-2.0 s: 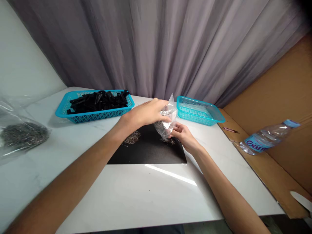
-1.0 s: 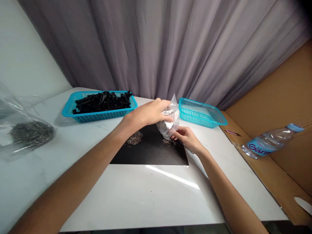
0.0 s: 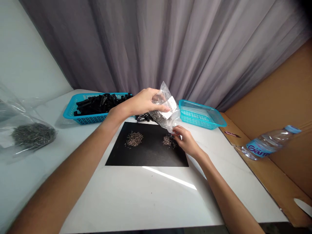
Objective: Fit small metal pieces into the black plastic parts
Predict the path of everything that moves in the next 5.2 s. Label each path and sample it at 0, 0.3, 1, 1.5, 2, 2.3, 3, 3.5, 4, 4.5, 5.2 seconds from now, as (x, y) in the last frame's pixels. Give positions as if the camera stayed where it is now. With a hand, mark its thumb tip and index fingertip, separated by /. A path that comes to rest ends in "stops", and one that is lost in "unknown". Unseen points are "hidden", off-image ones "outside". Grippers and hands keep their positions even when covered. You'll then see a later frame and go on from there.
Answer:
small clear bag of metal pieces: (166, 110) (166, 110) (167, 109) (167, 110) (166, 109) (165, 108) (163, 110) (164, 110) (166, 112) (166, 115) (169, 117)
left hand: (171, 110)/(167, 104) (171, 111)/(167, 103) (173, 111)/(170, 106) (173, 112)/(169, 105) (172, 112)/(168, 104) (171, 110)/(168, 104) (171, 112)/(165, 104) (170, 112)/(165, 103) (172, 114)/(166, 106) (173, 117)/(167, 108) (176, 119)/(170, 112)
right hand: (175, 135)/(170, 134) (176, 134)/(168, 135) (172, 135)/(166, 135) (175, 135)/(169, 134) (172, 134)/(169, 133) (176, 131)/(172, 130) (178, 129)/(179, 137) (177, 130)/(178, 139) (178, 129)/(178, 137) (172, 137)/(172, 143) (169, 131)/(170, 131)

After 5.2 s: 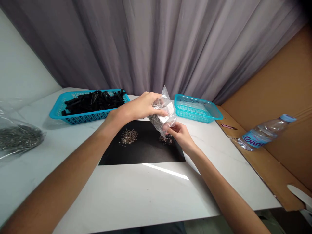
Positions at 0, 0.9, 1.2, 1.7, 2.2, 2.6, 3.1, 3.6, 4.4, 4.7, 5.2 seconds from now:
left hand: (170, 115)/(164, 108) (169, 113)/(164, 106) (169, 113)/(163, 106) (170, 113)/(165, 106) (171, 114)/(166, 107) (170, 113)/(163, 106) (169, 113)/(163, 106) (170, 113)/(165, 106) (169, 113)/(164, 106) (168, 113)/(163, 106) (161, 108)/(161, 103)
right hand: (163, 127)/(165, 127) (160, 132)/(162, 132) (163, 131)/(165, 133) (160, 129)/(162, 130) (161, 129)/(165, 131) (163, 128)/(164, 134) (166, 132)/(164, 133) (163, 128)/(165, 128) (167, 127)/(166, 129) (167, 127)/(166, 130) (167, 128)/(170, 130)

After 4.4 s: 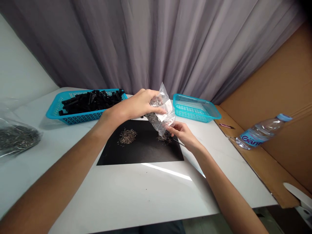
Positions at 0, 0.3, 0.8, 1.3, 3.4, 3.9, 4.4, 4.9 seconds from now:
small clear bag of metal pieces: (161, 110) (160, 111) (156, 110) (157, 112) (216, 125) (225, 128) stops
black plastic part: hidden hidden hidden hidden hidden (154, 118) (145, 123) (129, 132)
left hand: (167, 113)/(162, 106) (166, 113)/(161, 106) (159, 108)/(160, 103) (156, 106)/(156, 106) (154, 123)/(157, 120) (158, 122)/(156, 123) (153, 112)/(146, 116) (137, 115)/(135, 126)
right hand: (165, 127)/(165, 129) (166, 127)/(165, 130) (166, 128)/(169, 130) (174, 112)/(173, 113) (242, 110)/(241, 116) (253, 117)/(254, 122) (202, 119)/(204, 117) (177, 143)/(179, 145)

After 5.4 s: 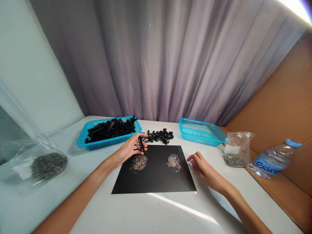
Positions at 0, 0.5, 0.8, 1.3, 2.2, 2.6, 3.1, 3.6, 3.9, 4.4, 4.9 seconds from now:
thin metal tool: (192, 164) (185, 172) (182, 173) (184, 176) (189, 170) (184, 169) (173, 159) (177, 156) stops
black plastic part: (141, 144) (149, 149) (152, 152) (156, 152) (162, 162) (164, 165) (160, 159) (167, 166) (168, 169) (166, 167) (166, 167)
left hand: (142, 132)/(147, 136) (151, 143)/(154, 147) (150, 140)/(151, 150) (161, 160)/(158, 144) (166, 173)/(165, 152) (168, 177)/(167, 153) (163, 168)/(162, 147) (170, 178)/(168, 155) (172, 183)/(170, 157) (171, 181)/(168, 156) (171, 179)/(168, 157)
right hand: (192, 161)/(188, 163) (181, 180)/(175, 173) (179, 175)/(179, 178) (181, 185)/(175, 174) (184, 169)/(183, 172) (178, 169)/(178, 173) (166, 159)/(166, 162) (172, 157)/(171, 158) (172, 159)/(171, 160) (173, 160)/(174, 162) (173, 158)/(172, 160)

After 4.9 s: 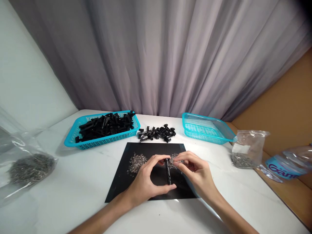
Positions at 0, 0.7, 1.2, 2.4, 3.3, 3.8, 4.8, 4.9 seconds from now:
thin metal tool: (182, 162) (179, 164) (179, 164) (178, 168) (179, 170) (185, 165) (179, 167) (180, 167)
left hand: (174, 186)/(171, 160) (176, 192)/(172, 162) (176, 191)/(172, 162) (175, 190)/(171, 163) (176, 191)/(172, 164) (176, 192)/(172, 162) (176, 189)/(172, 162) (176, 190)/(172, 162)
right hand: (177, 163)/(175, 164) (172, 165)/(171, 166) (174, 165)/(172, 166) (177, 167)/(172, 167) (176, 168)/(172, 168) (183, 161)/(181, 158) (174, 164)/(173, 167) (176, 165)/(172, 167)

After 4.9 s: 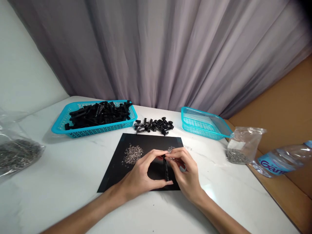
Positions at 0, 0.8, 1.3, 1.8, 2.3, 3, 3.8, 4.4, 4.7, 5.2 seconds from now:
thin metal tool: (175, 161) (173, 169) (178, 157) (178, 151) (179, 155) (179, 157) (175, 157) (178, 156) (175, 161) (172, 166)
black plastic part: (166, 168) (165, 168) (165, 166) (165, 166) (165, 166) (159, 154) (155, 148) (164, 161) (166, 165) (165, 166)
left hand: (170, 182)/(168, 155) (169, 181)/(168, 156) (169, 181)/(168, 154) (170, 182)/(168, 153) (170, 183)/(168, 154) (165, 166)/(166, 160) (164, 159)/(166, 163) (170, 174)/(163, 148) (172, 178)/(168, 153) (170, 179)/(169, 153)
right hand: (172, 158)/(168, 159) (172, 163)/(164, 160) (171, 157)/(166, 154) (183, 146)/(174, 149) (180, 152)/(177, 156) (180, 155)/(175, 160) (178, 154)/(174, 160) (177, 155)/(175, 158) (172, 158)/(168, 157) (173, 161)/(166, 159)

